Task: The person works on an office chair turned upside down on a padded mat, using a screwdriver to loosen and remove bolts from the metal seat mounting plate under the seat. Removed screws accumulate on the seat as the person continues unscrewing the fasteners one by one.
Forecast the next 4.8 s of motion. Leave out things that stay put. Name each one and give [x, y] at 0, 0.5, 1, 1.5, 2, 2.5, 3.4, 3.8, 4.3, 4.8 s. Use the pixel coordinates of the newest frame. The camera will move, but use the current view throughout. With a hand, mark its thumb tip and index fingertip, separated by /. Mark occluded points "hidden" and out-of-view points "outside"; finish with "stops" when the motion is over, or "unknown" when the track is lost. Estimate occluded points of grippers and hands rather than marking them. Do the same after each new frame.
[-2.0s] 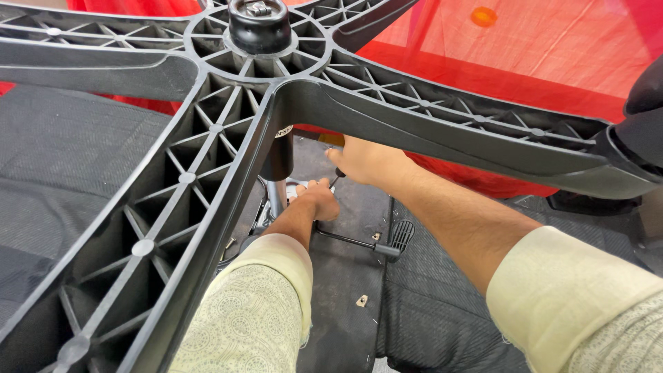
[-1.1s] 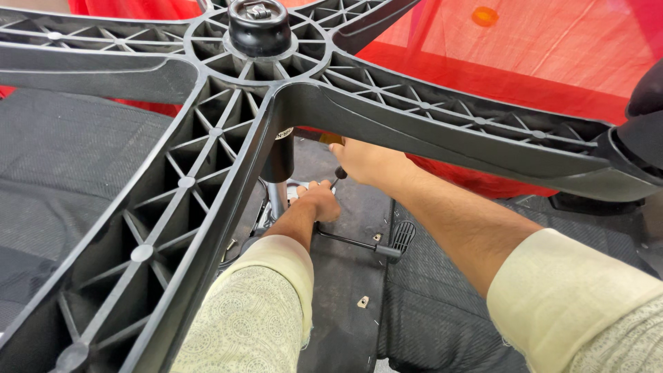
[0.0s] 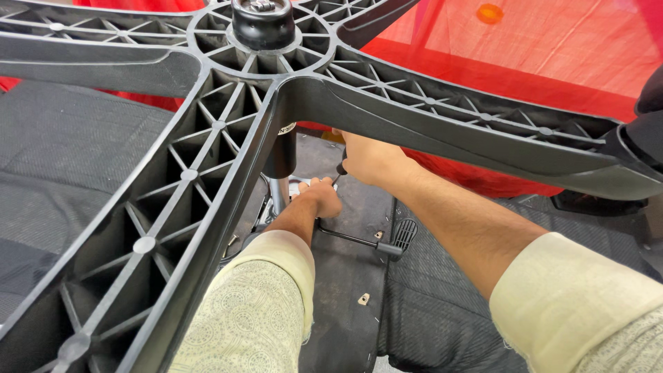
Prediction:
right hand: [347, 158]/[338, 126] [340, 147]/[348, 132] [344, 166]/[337, 130] [345, 165]/[345, 144] [340, 153]/[350, 140] [344, 169]/[338, 128] [334, 165]/[348, 142] [347, 169]/[349, 144] [339, 153]/[344, 130] [338, 176]/[334, 124]

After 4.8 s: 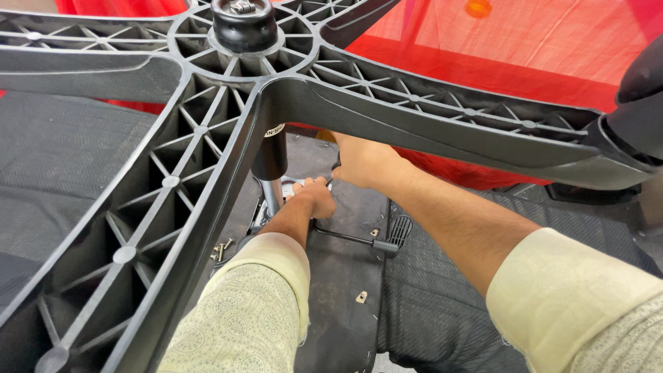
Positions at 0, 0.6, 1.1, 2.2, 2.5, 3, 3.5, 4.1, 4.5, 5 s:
left hand: [324, 207]/[323, 186] [326, 206]/[321, 188] [324, 206]/[325, 186] [326, 204]/[323, 185] [325, 205]/[325, 184] [325, 204]/[322, 185] [325, 205]/[322, 188] [324, 204]/[326, 186] [326, 203]/[321, 186] [350, 176]/[350, 168]
right hand: [331, 174]/[326, 122] [354, 166]/[340, 152] [341, 159]/[351, 160] [345, 163]/[322, 135] [328, 156]/[347, 149] [349, 164]/[333, 126] [338, 155]/[337, 131] [338, 157]/[356, 156] [354, 168]/[333, 145] [325, 156]/[334, 126]

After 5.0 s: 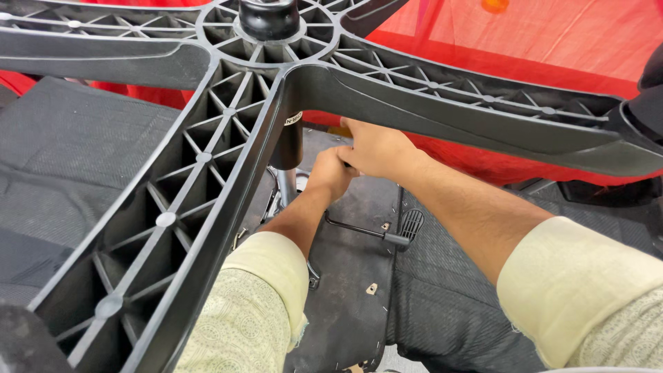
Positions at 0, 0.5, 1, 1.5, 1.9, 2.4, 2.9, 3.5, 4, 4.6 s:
left hand: [359, 171]/[359, 163] [357, 168]/[353, 155] [353, 174]/[352, 158] [331, 196]/[334, 184] [331, 196]/[331, 182] [330, 198]/[334, 181] [330, 196]/[327, 170] [331, 195]/[329, 181] stops
right hand: [336, 150]/[345, 120] [341, 151]/[348, 135] [342, 145]/[354, 143] [330, 152]/[336, 101] [353, 158]/[350, 125] [341, 145]/[351, 143] [338, 165]/[347, 117] [344, 163]/[338, 115] [355, 153]/[341, 124] [345, 155]/[349, 140]

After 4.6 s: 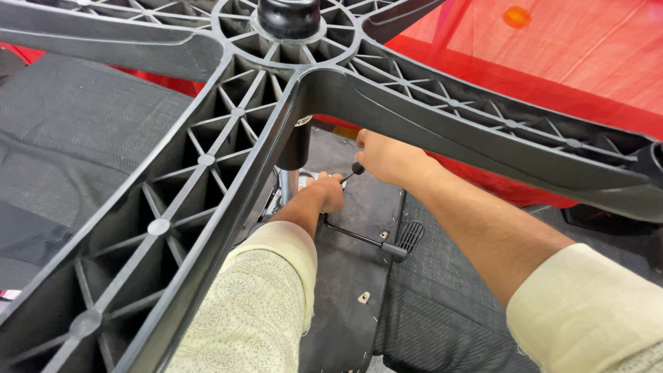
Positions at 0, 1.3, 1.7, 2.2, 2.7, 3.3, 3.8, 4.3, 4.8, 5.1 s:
black-handled screwdriver: [357, 168] [358, 171] [358, 166] [362, 173] [381, 188] [247, 190] [217, 173] [205, 163] [223, 135] [232, 124]
left hand: [334, 199]/[341, 182] [333, 203]/[340, 182] [335, 201]/[338, 182] [334, 202]/[336, 186] [355, 229]/[361, 199] [280, 236]/[283, 236] [248, 222]/[255, 215] [235, 213]/[241, 203] [210, 223]/[225, 199] [215, 211]/[221, 201]
right hand: [357, 158]/[362, 143] [365, 149]/[366, 136] [360, 161]/[351, 128] [372, 164]/[358, 134] [371, 201]/[381, 170] [225, 205]/[241, 192] [201, 187]/[216, 174] [185, 165]/[211, 159] [210, 127]/[235, 120] [223, 119]/[245, 118]

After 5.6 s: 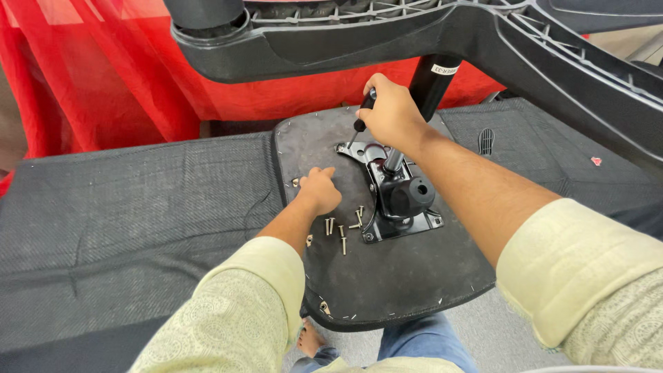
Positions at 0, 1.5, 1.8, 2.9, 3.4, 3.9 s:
black-handled screwdriver: [363, 118] [344, 135] [347, 135] stops
left hand: [331, 193]/[331, 169] [327, 192]/[334, 160] [339, 162]/[342, 139] [330, 186]/[340, 163] stops
right hand: [358, 113]/[368, 96] [337, 107]/[342, 106] [348, 123]/[349, 116] [338, 103]/[342, 100] [349, 120]/[349, 115] [356, 106]/[357, 105]

